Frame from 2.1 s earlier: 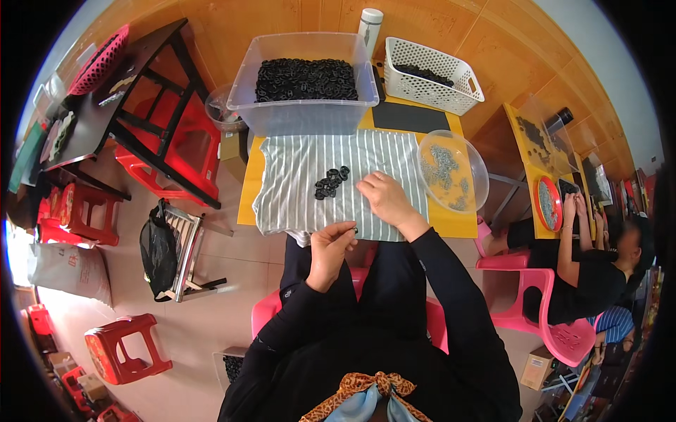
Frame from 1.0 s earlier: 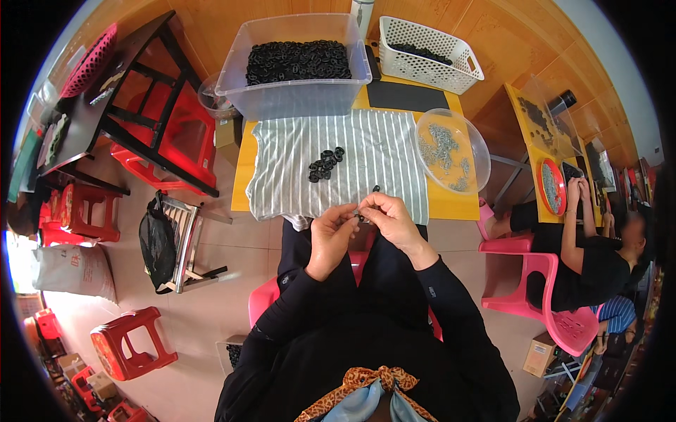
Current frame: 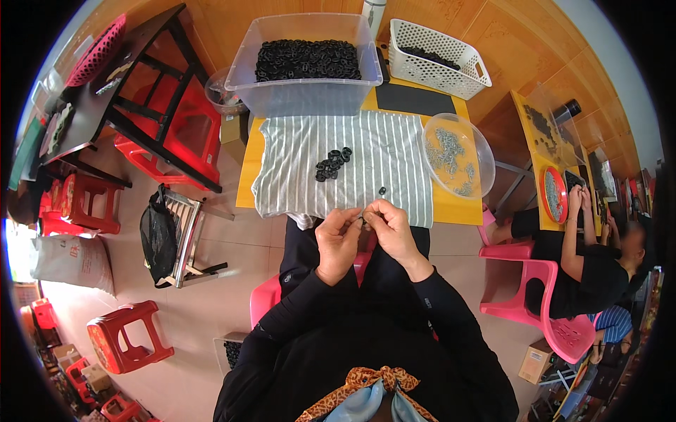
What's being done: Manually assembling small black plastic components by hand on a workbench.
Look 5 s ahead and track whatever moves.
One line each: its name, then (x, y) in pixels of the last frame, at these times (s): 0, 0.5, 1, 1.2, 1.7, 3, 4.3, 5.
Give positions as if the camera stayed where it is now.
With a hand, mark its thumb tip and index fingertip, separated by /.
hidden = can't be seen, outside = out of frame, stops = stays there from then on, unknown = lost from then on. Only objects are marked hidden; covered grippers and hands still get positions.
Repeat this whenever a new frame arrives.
small black plastic insert: (363, 223) (363, 217) (363, 219) (363, 220) (361, 214) (337, 204) (357, 220) (359, 220)
left hand: (358, 221)/(359, 211) (357, 219)/(359, 207) (359, 220)/(359, 207) (358, 219)/(359, 206) (358, 221)/(360, 206) (333, 207)/(331, 197) (353, 219)/(353, 202) (353, 221)/(355, 208)
right hand: (367, 215)/(365, 218) (374, 206)/(367, 202) (365, 213)/(368, 218) (365, 211)/(367, 216) (370, 217)/(366, 203) (329, 178)/(332, 175) (366, 199)/(362, 198) (364, 213)/(360, 211)

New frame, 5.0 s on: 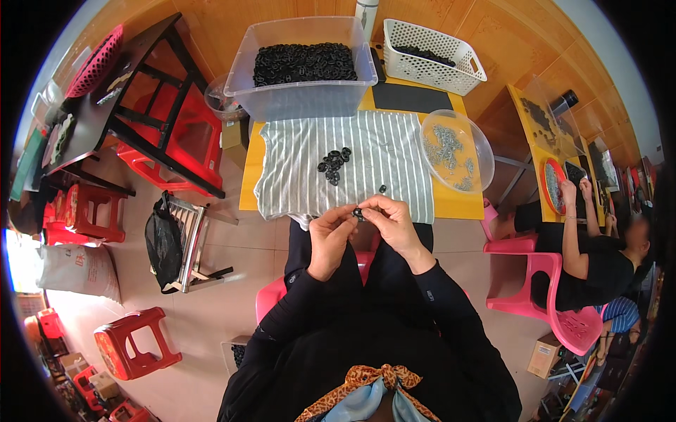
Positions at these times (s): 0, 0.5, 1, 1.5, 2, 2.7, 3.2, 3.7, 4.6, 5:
right hand: (365, 211)/(361, 209) (365, 212)/(361, 210) (366, 221)/(362, 208) (367, 222)/(365, 209) (373, 215)/(369, 211) (372, 215)/(370, 214) (372, 223)/(370, 214) (372, 223)/(371, 212) (411, 156)/(409, 153) (376, 135)/(373, 133)

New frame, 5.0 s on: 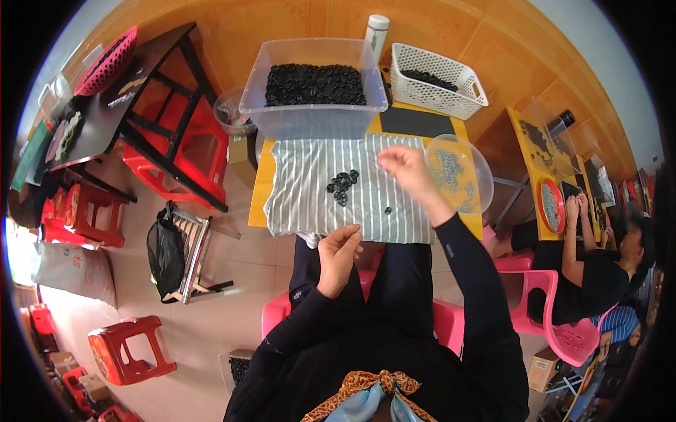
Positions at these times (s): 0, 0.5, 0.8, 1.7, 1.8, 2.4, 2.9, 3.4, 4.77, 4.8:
small black plastic insert: hidden hidden (344, 220) (357, 230) (355, 229) (360, 234) (360, 235) (360, 237) (357, 231) (357, 231)
left hand: (357, 236)/(359, 227) (350, 231)/(352, 223) (343, 227)/(344, 219) (352, 232)/(355, 224) (351, 231)/(354, 222) (355, 234)/(357, 225) (355, 234)/(357, 226) stops
right hand: (382, 159)/(379, 157) (343, 206)/(345, 202) (344, 206)/(344, 203) (377, 190)/(375, 189) (373, 192)/(373, 190) (362, 222)/(364, 228) (362, 221)/(363, 228) (358, 225)/(361, 233) (377, 207)/(372, 196) (377, 206)/(373, 195)

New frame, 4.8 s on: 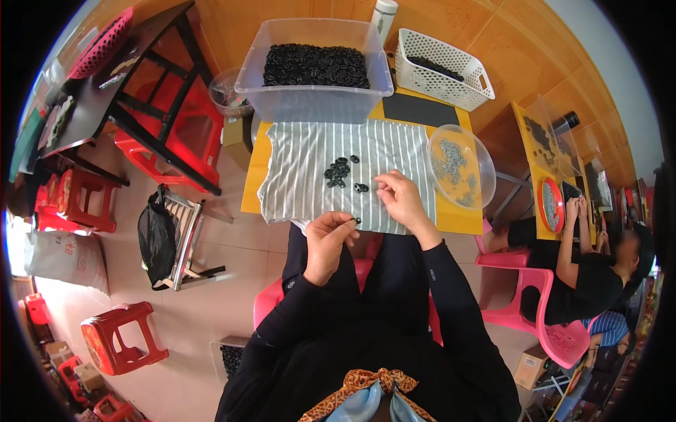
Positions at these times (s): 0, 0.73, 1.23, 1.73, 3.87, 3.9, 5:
black oval plastic shell: hidden (370, 208) (364, 203) (361, 203) (361, 219) stops
right hand: (378, 195)/(374, 183) (374, 214)/(377, 211) (374, 209)/(374, 201) (367, 205)/(370, 202) (368, 217)/(365, 215) (368, 217)/(365, 215) (366, 227)/(364, 218)

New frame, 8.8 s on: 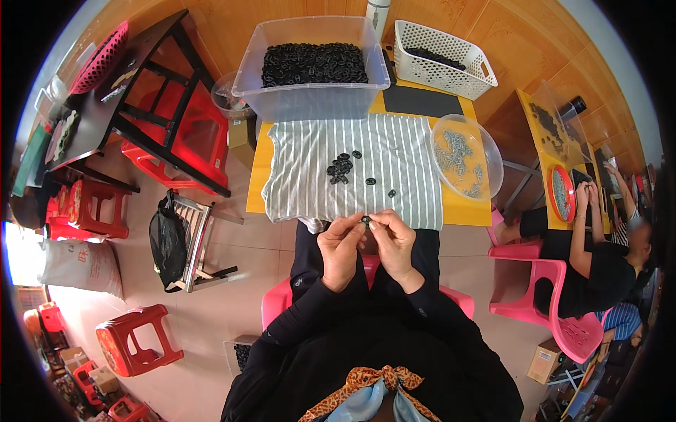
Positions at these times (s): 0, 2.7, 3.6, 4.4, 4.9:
small black plastic insert: (392, 193) (393, 190) (378, 221) (361, 214) (351, 200)
left hand: (362, 226)/(363, 214) outside (375, 226)/(380, 218) (356, 214)/(364, 205) (346, 204)/(350, 194)
right hand: (373, 224)/(371, 217) (390, 195)/(392, 190) (382, 224)/(381, 215) (404, 158)/(403, 157) (397, 177)/(398, 175)

